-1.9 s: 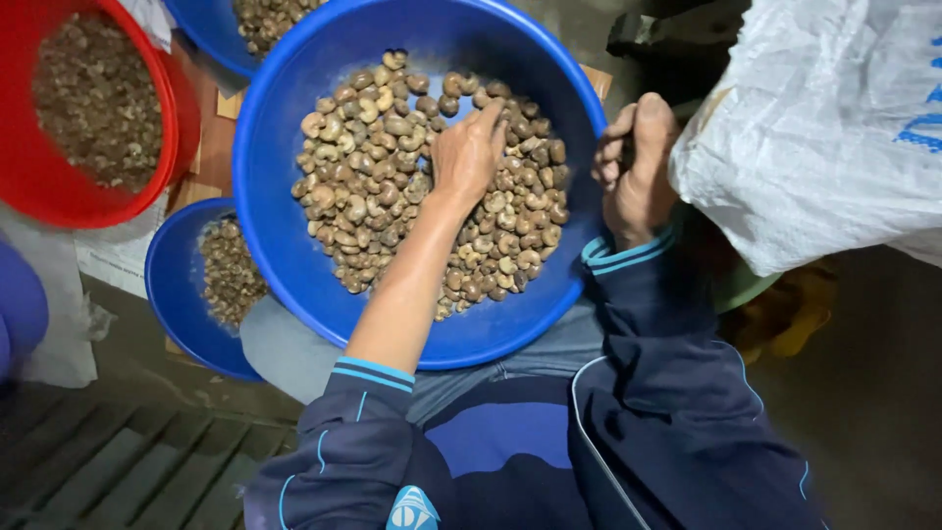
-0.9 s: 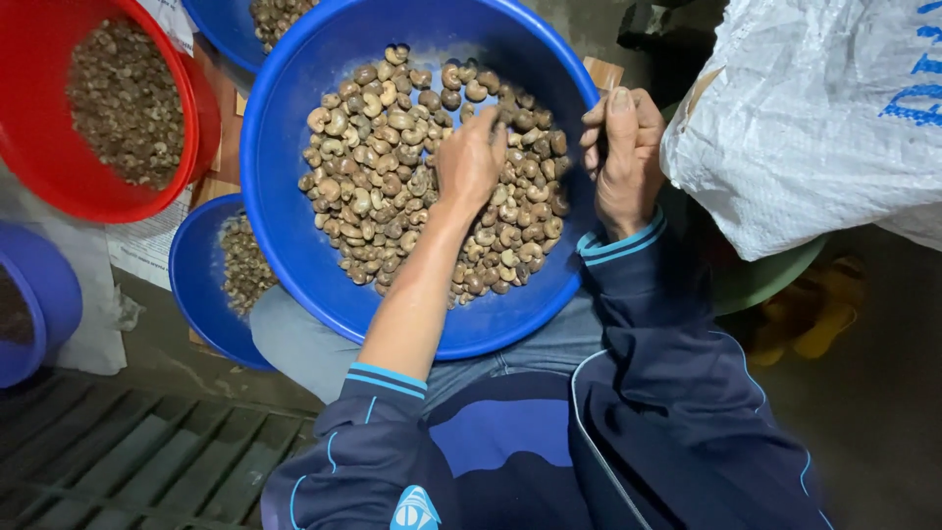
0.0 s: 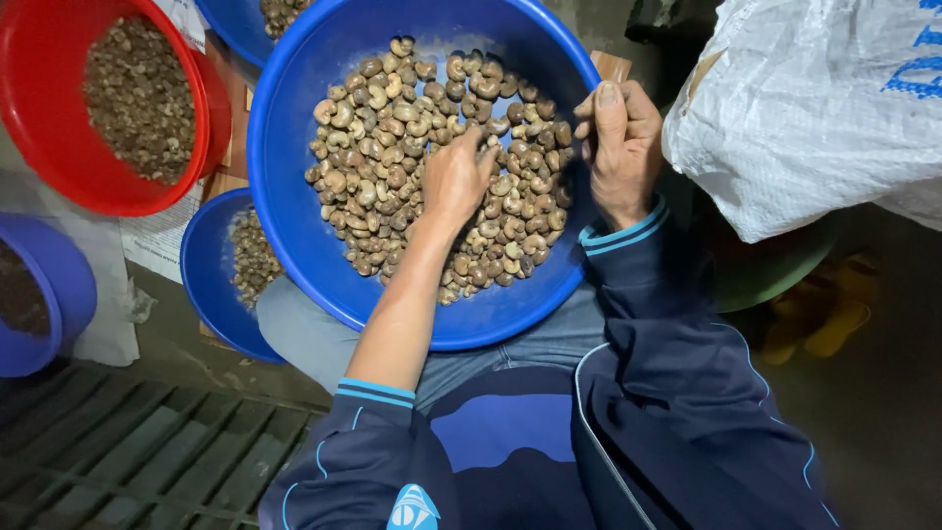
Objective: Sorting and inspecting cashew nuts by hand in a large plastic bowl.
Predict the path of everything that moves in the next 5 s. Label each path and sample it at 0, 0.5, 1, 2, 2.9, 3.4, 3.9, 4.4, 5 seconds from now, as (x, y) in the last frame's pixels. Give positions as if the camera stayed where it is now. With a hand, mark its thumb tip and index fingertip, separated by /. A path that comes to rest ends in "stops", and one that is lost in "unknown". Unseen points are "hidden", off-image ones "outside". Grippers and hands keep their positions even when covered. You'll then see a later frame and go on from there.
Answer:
handful of cashew nuts: hidden (443, 164) (409, 181) (444, 216) (672, 194) (622, 184) (525, 223) (605, 187) (613, 182)
left hand: (492, 150)/(484, 135) (456, 134)/(450, 132) (410, 143)/(413, 145) (423, 173)/(438, 172) (499, 159)/(493, 137) (512, 123)/(519, 100) (497, 189)/(493, 161) (503, 121)/(506, 117) (497, 101)/(488, 93)
right hand: (606, 92)/(585, 112) (530, 127)/(528, 115) (504, 153)/(508, 141) (455, 173)/(430, 179) (676, 190)/(667, 154) (642, 146)/(618, 147) (528, 175)/(499, 191) (616, 152)/(583, 137) (627, 157)/(593, 135)

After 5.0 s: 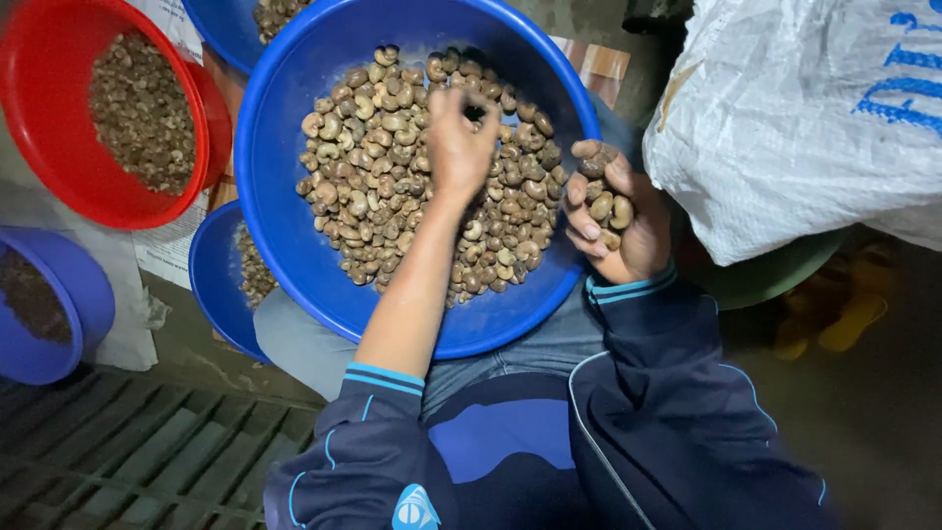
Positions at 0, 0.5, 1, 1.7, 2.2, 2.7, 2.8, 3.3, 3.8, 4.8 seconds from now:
handful of cashew nuts: (605, 199) (604, 199) (607, 197) (603, 200) (607, 199) (603, 197) (603, 198) (604, 199) (517, 227) (767, 231)
small handful of cashew nuts: hidden hidden hidden hidden hidden hidden hidden (440, 177) (460, 193) hidden
left hand: (491, 111)/(482, 103) (460, 112)/(457, 107) (511, 131)/(499, 135) (481, 136)/(478, 106) (486, 161)/(498, 146) (502, 170)/(499, 162) (501, 168)/(500, 161) (433, 145)/(460, 141) (442, 148)/(457, 154) (552, 217)/(558, 182)
right hand: (619, 173)/(583, 150) (629, 164)/(586, 162) (631, 159)/(585, 162) (626, 167)/(585, 164) (632, 161)/(587, 160) (630, 158)/(583, 159) (629, 159)/(583, 160) (628, 160)/(583, 159) (526, 177)/(495, 194) (798, 193)/(793, 187)

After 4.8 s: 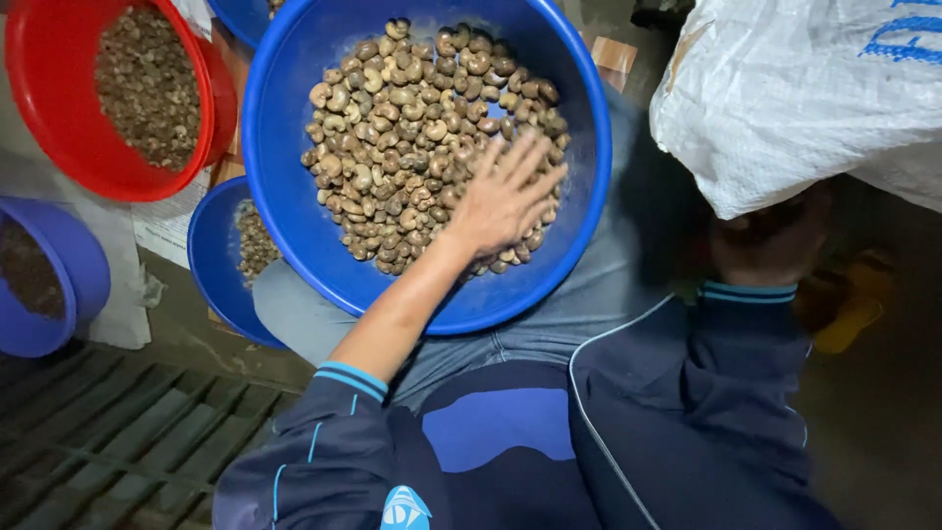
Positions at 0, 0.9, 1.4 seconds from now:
left hand: (556, 202)/(564, 164) (387, 174)/(361, 136) (396, 180)/(376, 144)
right hand: (797, 183)/(792, 178) (789, 197)/(798, 181) (571, 199)/(564, 172)

